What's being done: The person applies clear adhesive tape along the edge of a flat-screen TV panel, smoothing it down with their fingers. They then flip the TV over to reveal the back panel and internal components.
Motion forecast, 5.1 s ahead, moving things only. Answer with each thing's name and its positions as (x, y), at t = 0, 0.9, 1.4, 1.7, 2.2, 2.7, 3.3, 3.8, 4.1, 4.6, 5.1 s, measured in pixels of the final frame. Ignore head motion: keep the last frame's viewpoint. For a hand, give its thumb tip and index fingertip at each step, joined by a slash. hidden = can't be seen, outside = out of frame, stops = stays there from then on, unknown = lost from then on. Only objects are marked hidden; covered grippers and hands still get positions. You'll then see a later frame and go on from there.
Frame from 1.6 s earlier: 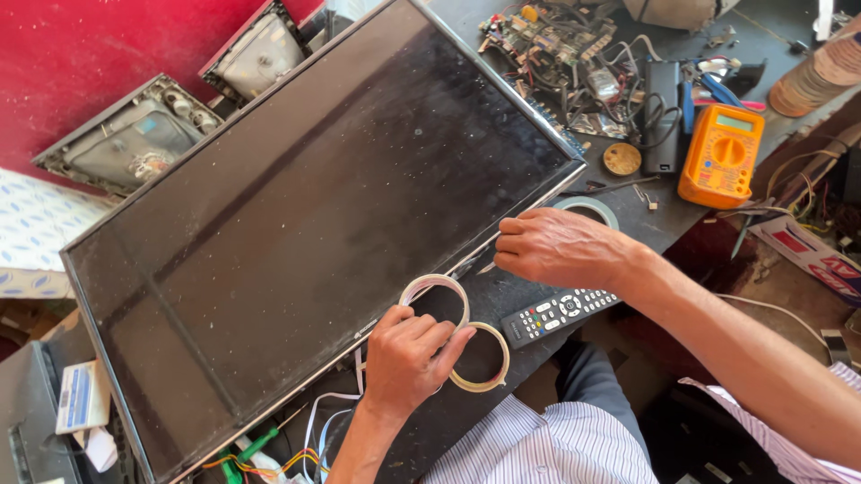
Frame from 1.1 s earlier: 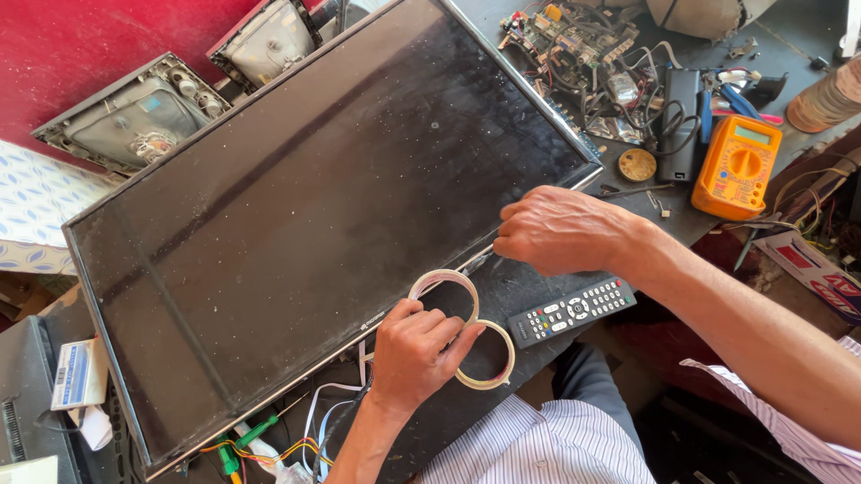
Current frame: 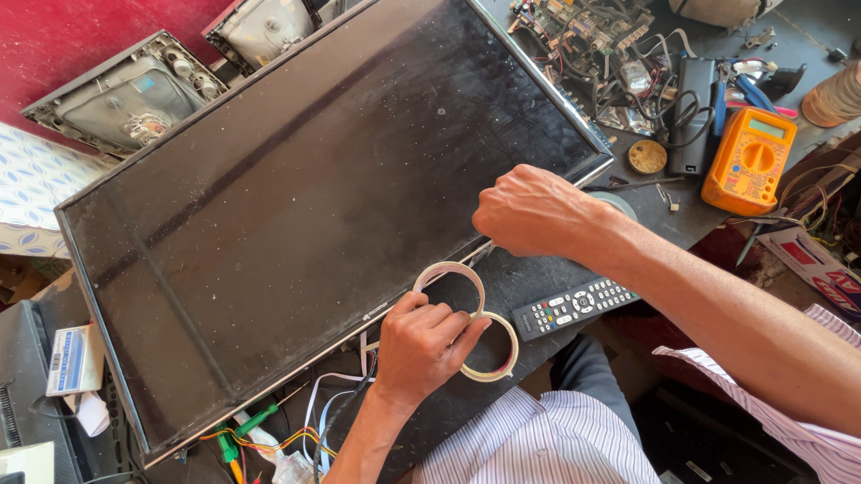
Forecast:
clear tape roll with white core: (448, 293) (447, 293) (448, 293) (447, 293) (447, 294) (447, 295) (462, 305) (448, 315) (444, 317) (424, 325) (423, 326)
thin metal tweezers: hidden hidden hidden hidden (491, 211) (511, 267) (526, 267) (526, 267) (526, 267) (526, 267) (519, 266)
left hand: (487, 322)/(465, 327) (484, 322)/(465, 326) (484, 323)/(465, 325) (484, 323)/(464, 327) (484, 322)/(465, 326) (484, 322)/(463, 327) (499, 329)/(476, 339) (482, 330)/(464, 340) (474, 328)/(455, 345) (464, 324)/(431, 358) (463, 323)/(431, 358)
right hand: (509, 227)/(517, 227) (502, 217)/(512, 220) (500, 213)/(505, 211) (501, 210)/(505, 209) (505, 194)/(513, 184) (520, 272)/(527, 265) (500, 250)/(499, 226) (500, 248)/(500, 222) (499, 249)/(501, 222) (499, 249)/(502, 222) (526, 272)/(527, 265)

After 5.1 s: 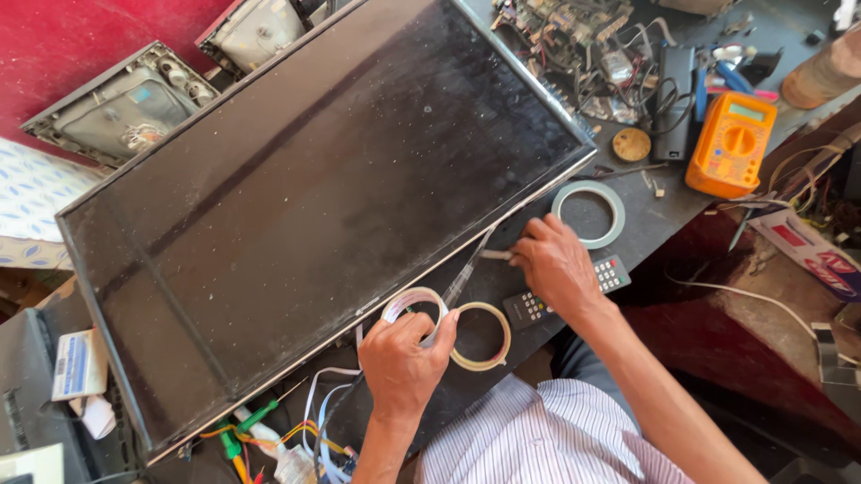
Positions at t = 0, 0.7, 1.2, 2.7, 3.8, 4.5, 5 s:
clear tape roll with white core: (414, 317) (413, 320) (411, 321) (409, 325) (390, 370) stops
thin metal tweezers: (509, 255) (494, 286) (484, 281) (476, 281) (503, 284) (518, 275) (518, 275)
left hand: (453, 313)/(423, 348) (449, 314)/(418, 352) (449, 311)/(421, 350) (443, 314)/(416, 350) (468, 311)/(461, 298) (480, 277)/(472, 277) (464, 260)/(460, 265)
right hand: (517, 261)/(517, 254) (513, 307)/(504, 287) (502, 304)/(493, 282) (499, 315)/(488, 285) (513, 286)/(508, 278) (521, 233)/(515, 200) (523, 234)/(514, 199)

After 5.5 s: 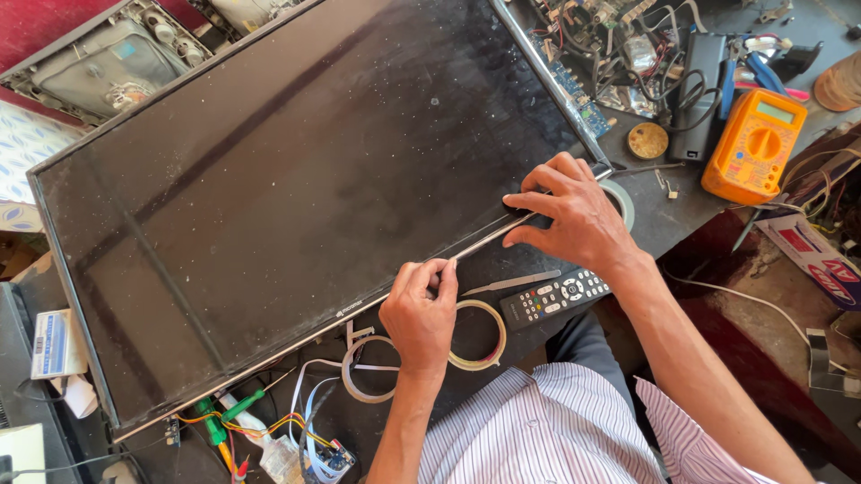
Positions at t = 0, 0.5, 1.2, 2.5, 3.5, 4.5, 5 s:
left hand: (450, 262)/(443, 268) (457, 263)/(447, 257) (461, 267)/(461, 246) (466, 243)/(466, 238) (547, 181)/(556, 150) (549, 178)/(553, 153) (548, 172)/(558, 142)
right hand: (509, 246)/(510, 200) (505, 244)/(505, 199) (501, 235)/(492, 243) (597, 157)/(592, 167) (585, 133)/(574, 105) (553, 107)/(551, 78) (544, 89)/(548, 120)

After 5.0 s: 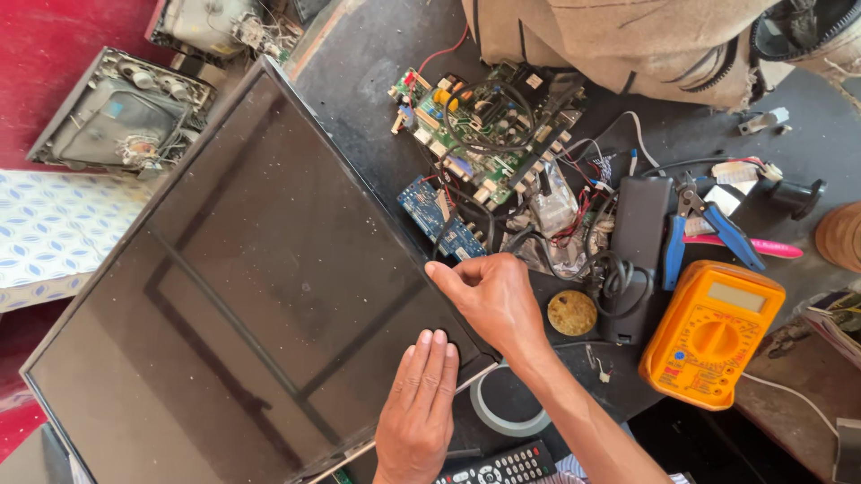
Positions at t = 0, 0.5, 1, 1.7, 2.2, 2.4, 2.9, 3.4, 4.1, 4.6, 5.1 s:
flat-screen TV panel: (253, 307) (253, 307) (253, 307) (253, 307) (253, 307) (253, 307) (253, 307) (253, 307) (314, 300) (309, 279) (317, 287)
left hand: (438, 377)/(448, 344) (440, 383)/(449, 347) (438, 385)/(446, 346) (468, 386)/(447, 343) (461, 391)/(446, 354) (427, 421)/(395, 380) (367, 449)/(364, 420) (375, 451)/(372, 423) outside (131, 452)/(158, 454) (128, 443)/(152, 435)
right hand: (434, 269)/(452, 289) (461, 328)/(461, 288) (491, 347)/(484, 318) (492, 343)/(499, 299) (488, 356)/(502, 304) (493, 359)/(509, 304) (517, 342)/(526, 298) (498, 351)/(516, 306) (516, 255)/(522, 241) (460, 233)/(477, 216) (461, 178)/(465, 187)

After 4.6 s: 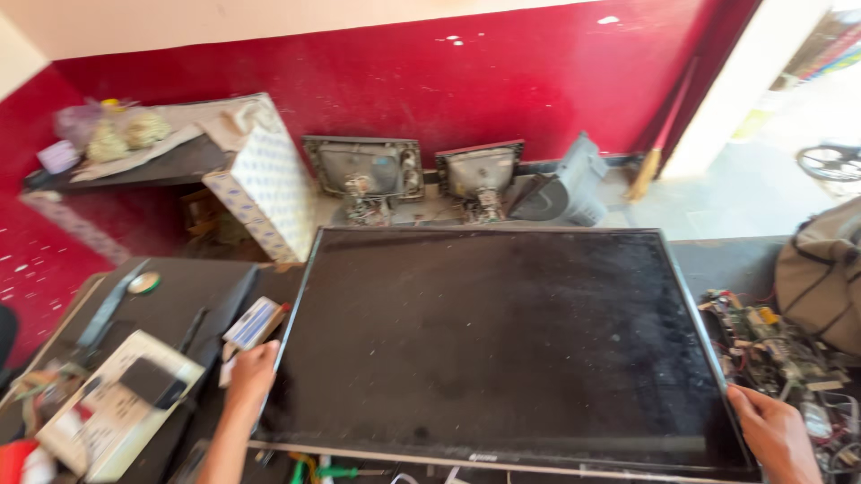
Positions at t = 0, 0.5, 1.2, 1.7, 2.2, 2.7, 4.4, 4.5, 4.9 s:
flat-screen TV panel: (495, 336) (491, 348) (494, 349) (495, 390) (495, 385) (492, 364) (479, 271) (473, 267) (486, 253)
left hand: (277, 341)/(276, 362) (281, 332)/(292, 343) (262, 317)/(272, 331) (228, 345)/(243, 364) (215, 378)/(236, 362) (214, 342)/(236, 346) unknown
right hand: (726, 382)/(729, 381) (726, 352)/(709, 361) (776, 353)/(765, 368) (801, 366)/(792, 396) (791, 328)/(779, 363) (822, 296)/(786, 329) (815, 179)/(820, 176) (813, 177)/(821, 174) (824, 155)/(859, 132)

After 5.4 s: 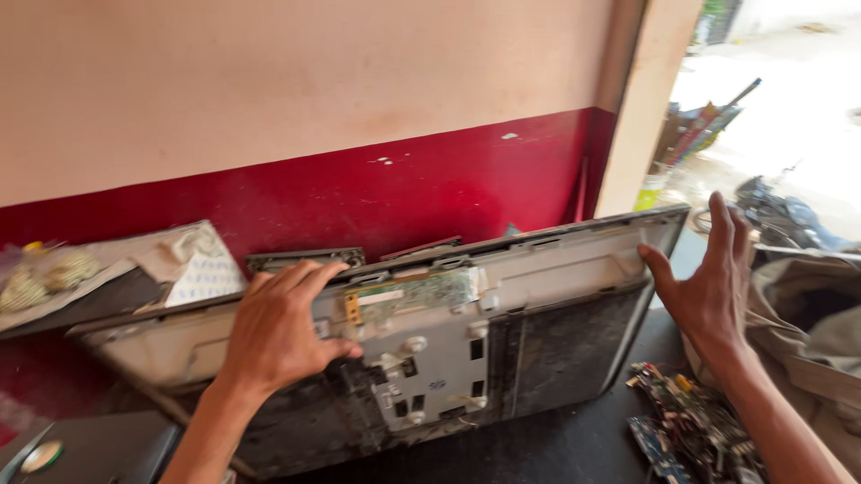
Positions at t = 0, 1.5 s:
left hand: (362, 361)/(343, 260) (342, 277)/(329, 269)
right hand: (639, 253)/(703, 204) (429, 320)/(417, 296)

